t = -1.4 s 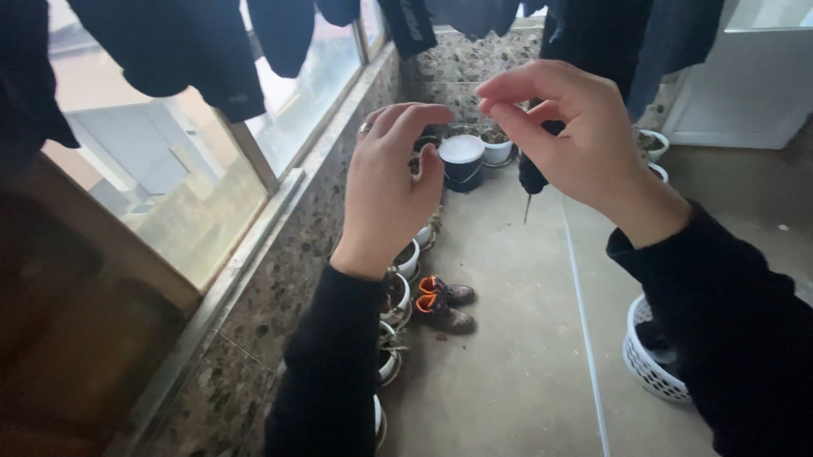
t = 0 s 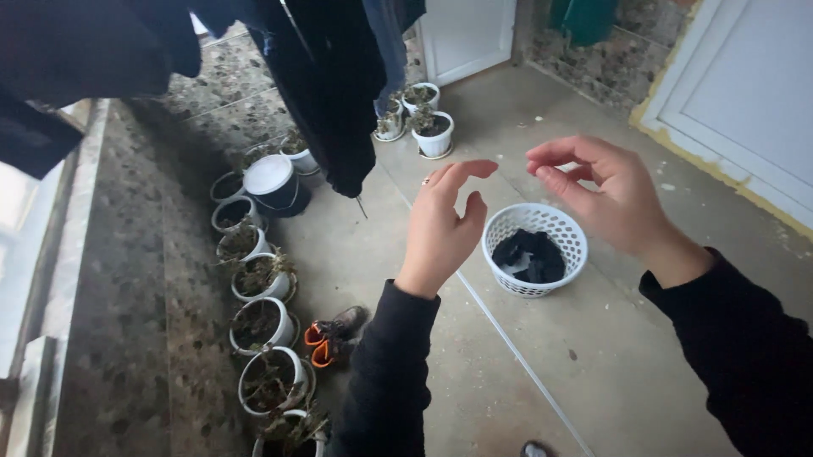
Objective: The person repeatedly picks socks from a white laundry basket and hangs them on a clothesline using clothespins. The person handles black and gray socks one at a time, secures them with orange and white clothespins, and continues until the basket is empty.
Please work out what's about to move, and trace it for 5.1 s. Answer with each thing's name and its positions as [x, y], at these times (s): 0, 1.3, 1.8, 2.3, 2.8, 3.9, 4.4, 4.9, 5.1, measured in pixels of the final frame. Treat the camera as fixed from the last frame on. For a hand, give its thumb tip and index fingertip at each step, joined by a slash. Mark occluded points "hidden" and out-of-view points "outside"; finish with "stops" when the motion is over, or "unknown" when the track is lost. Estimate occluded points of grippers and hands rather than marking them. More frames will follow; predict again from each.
black sock with white SPORT lettering: hidden hidden hidden hidden [522, 188] [522, 277] [526, 283] [518, 267] [511, 257]
left hand: [473, 198]/[491, 167] [551, 143]/[560, 125] [532, 130]/[542, 115] [529, 149]/[538, 139] [527, 196]/[533, 189] [522, 283]/[519, 280] [522, 287]/[520, 285] [523, 282]/[522, 279] [520, 279]/[513, 275]
right hand: [536, 175]/[530, 159] [588, 124]/[582, 123] [565, 109]/[562, 112] [553, 139]/[550, 138] [546, 183]/[542, 184] [525, 270]/[521, 269] [520, 269]/[521, 272] [536, 269]/[528, 268] [532, 258]/[524, 258]

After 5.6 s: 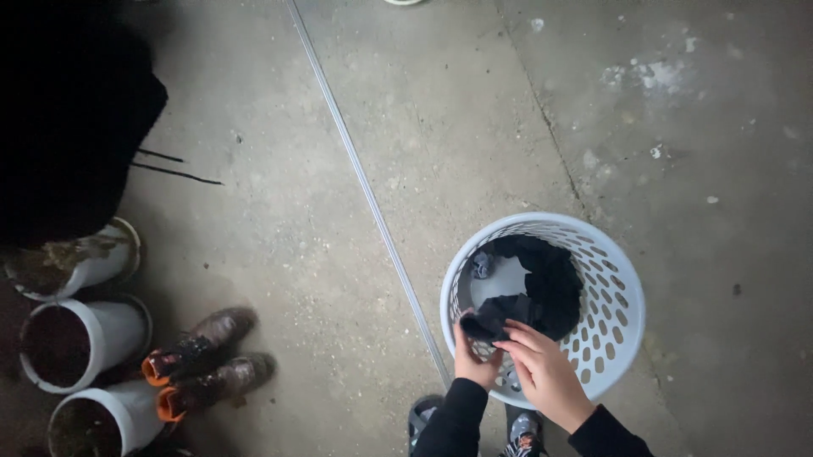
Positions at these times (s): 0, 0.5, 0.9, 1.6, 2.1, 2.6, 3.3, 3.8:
black sock with white SPORT lettering: [493, 320] [463, 328] [447, 381] outside outside outside hidden hidden
left hand: [501, 347]/[472, 313] [478, 352]/[466, 334] [466, 419]/[452, 381] outside outside outside outside outside
right hand: [512, 356]/[495, 342] [491, 361]/[474, 349] [462, 399]/[457, 358] outside outside outside unknown

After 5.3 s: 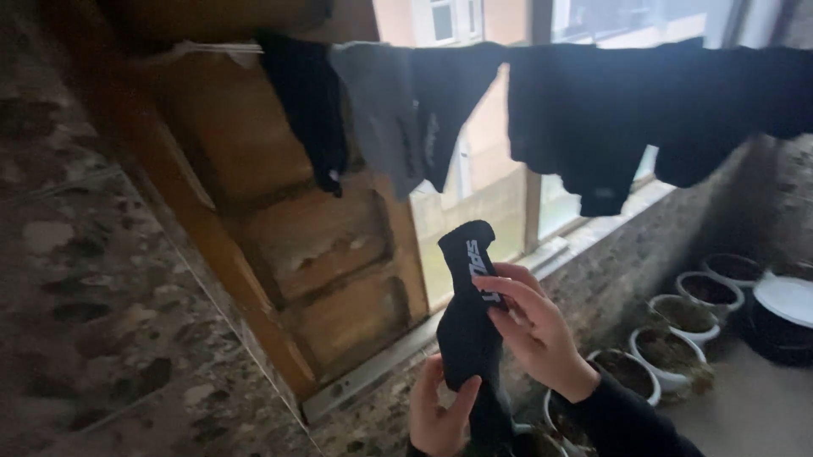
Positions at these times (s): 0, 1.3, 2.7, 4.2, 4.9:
black sock with white SPORT lettering: [469, 330] [236, 31] [218, 100] hidden hidden
left hand: [474, 376]/[457, 364] [213, 24]/outside [315, 87]/[305, 69] outside unknown
right hand: [493, 309]/[476, 281] outside [342, 72]/[339, 65] outside unknown

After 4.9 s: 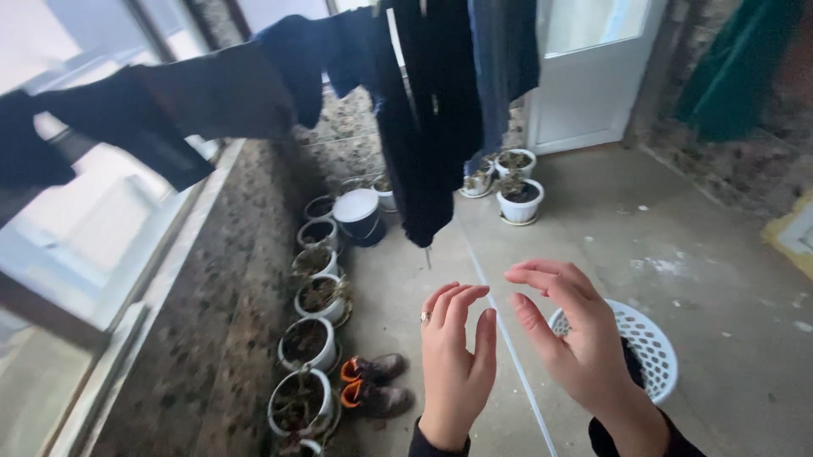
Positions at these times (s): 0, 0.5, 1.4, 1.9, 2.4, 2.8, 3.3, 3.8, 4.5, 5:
left hand: [487, 311]/[487, 293] [550, 213]/[552, 203] [648, 183]/[645, 180] [661, 224]/[658, 222] [625, 267]/[620, 270] [603, 302]/[601, 306] [616, 343]/[617, 347] [636, 369]/[633, 372] [618, 397]/[594, 391] [614, 407]/[608, 408]
right hand: [518, 299]/[509, 277] [583, 207]/[578, 197] [692, 175]/[686, 168] [707, 216]/[698, 215] [656, 258]/[648, 259] [630, 289]/[624, 291] [634, 326]/[631, 331] [648, 362]/[644, 363] [624, 371]/[615, 362] [624, 364]/[623, 362]

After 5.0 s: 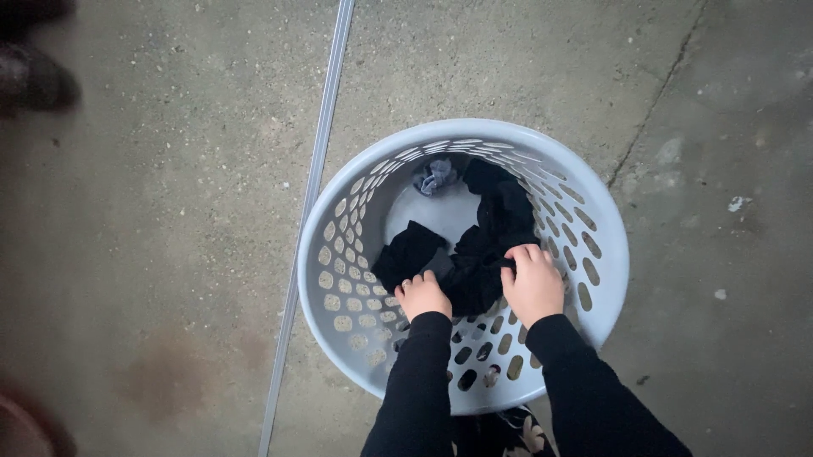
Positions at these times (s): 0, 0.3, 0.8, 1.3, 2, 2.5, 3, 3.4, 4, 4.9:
plain black sock: [483, 278] [483, 278] [482, 288] [475, 325] [451, 447] outside hidden hidden hidden hidden
left hand: [435, 292]/[431, 284] [441, 297]/[431, 289] [481, 323]/[453, 278] [465, 335]/[451, 307] [378, 420]/[386, 411] outside/[542, 447] outside/[809, 397] unknown
right hand: [508, 268]/[511, 261] [503, 274]/[512, 266] [494, 290]/[505, 284] [491, 300]/[502, 304] [571, 396]/[575, 387] unknown

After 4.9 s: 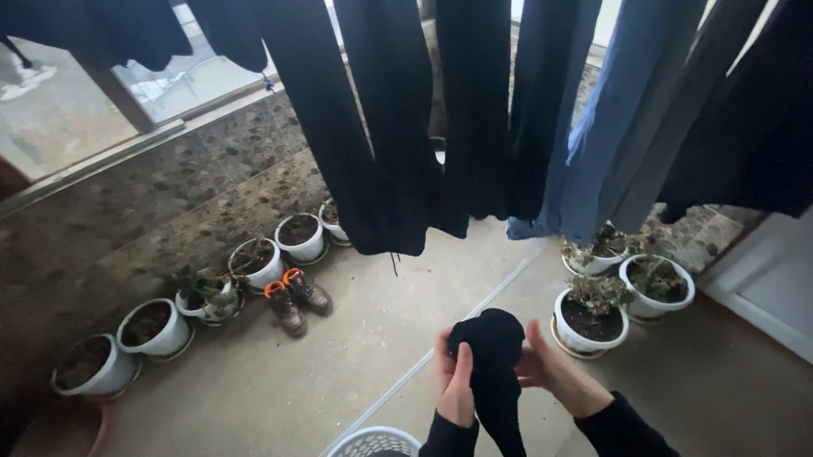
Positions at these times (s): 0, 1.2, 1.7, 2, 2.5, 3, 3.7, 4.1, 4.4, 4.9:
plain black sock: [492, 362] [393, 181] [365, 90] [339, 5] outside outside outside outside outside hidden
left hand: [463, 344]/[464, 332] [376, 203]/[378, 204] [348, 113]/[342, 110] [321, 40]/[316, 40] outside outside outside [292, 50]/[294, 55] [284, 97]/[285, 102] [276, 168]/[277, 167]
right hand: [534, 321]/[491, 357] [398, 150]/[397, 130] [363, 50]/[360, 23] outside outside outside outside [310, 21]/[304, 17] [302, 78]/[296, 74] [287, 164]/[280, 159]

